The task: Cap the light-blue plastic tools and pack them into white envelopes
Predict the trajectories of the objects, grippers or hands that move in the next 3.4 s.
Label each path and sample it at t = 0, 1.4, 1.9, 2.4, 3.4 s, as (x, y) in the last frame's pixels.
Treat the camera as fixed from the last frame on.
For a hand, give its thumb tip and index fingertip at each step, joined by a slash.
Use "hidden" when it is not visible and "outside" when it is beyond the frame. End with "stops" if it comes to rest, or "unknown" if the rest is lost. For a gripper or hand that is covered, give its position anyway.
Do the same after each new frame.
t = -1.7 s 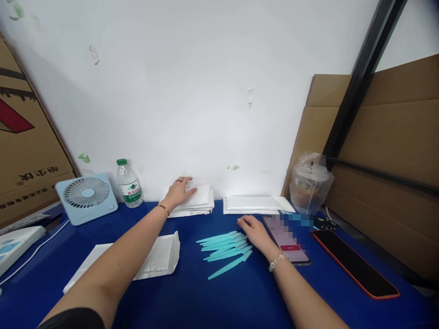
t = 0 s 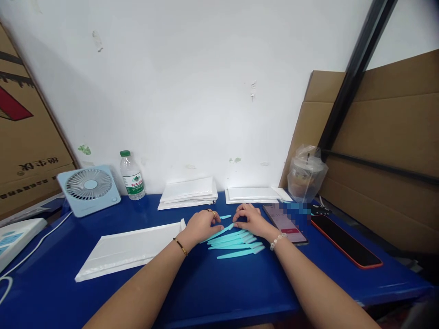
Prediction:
light-blue plastic tool: (222, 231) (226, 219) stops
light-blue plastic tool: hidden hidden (233, 236) (228, 225) (231, 226)
left hand: (221, 226)/(218, 224) (218, 227)/(217, 230) (228, 235)/(224, 232) (218, 225)/(218, 224) (220, 227)/(220, 228)
right hand: (235, 224)/(235, 223) (244, 226)/(245, 225) (245, 238)/(246, 234) (249, 221)/(249, 221) (245, 224)/(247, 223)

